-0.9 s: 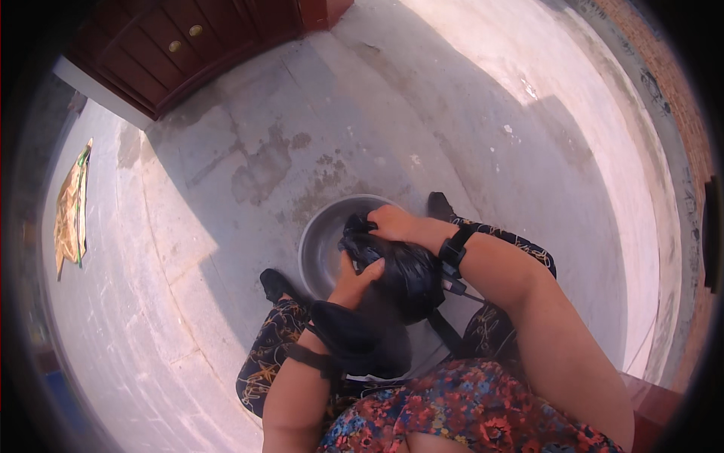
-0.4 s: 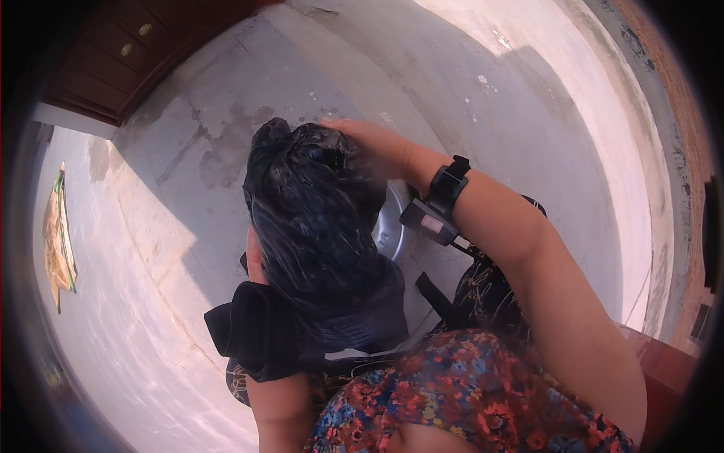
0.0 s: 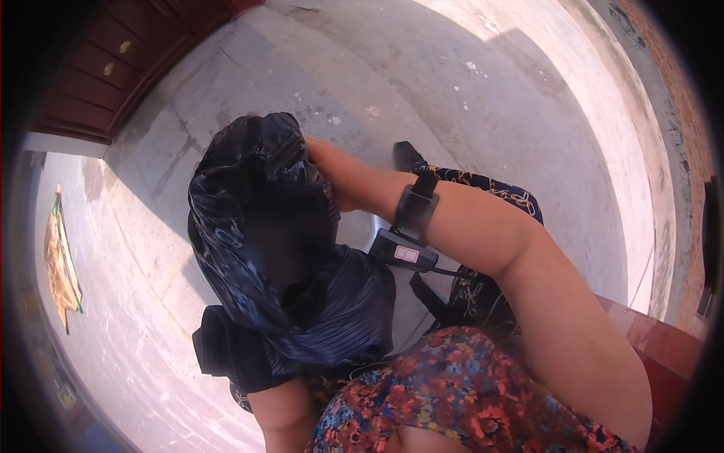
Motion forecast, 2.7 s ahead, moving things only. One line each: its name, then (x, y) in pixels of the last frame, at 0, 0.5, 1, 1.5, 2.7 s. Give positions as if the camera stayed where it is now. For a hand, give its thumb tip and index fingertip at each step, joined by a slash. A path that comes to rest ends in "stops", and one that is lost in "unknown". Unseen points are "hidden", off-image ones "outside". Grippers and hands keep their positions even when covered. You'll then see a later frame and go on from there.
wet dark navy garment: (283, 238) (309, 245) (290, 240) (286, 239) (332, 242)
left hand: (224, 298)/(248, 276) (264, 229)/(302, 215) (263, 236)/(274, 213) (254, 252)/(270, 229) (302, 243)/(322, 221)
right hand: (275, 153)/(253, 150) (299, 206)/(283, 189) (307, 131)/(291, 151) (294, 131)/(262, 149) (315, 215)/(314, 205)

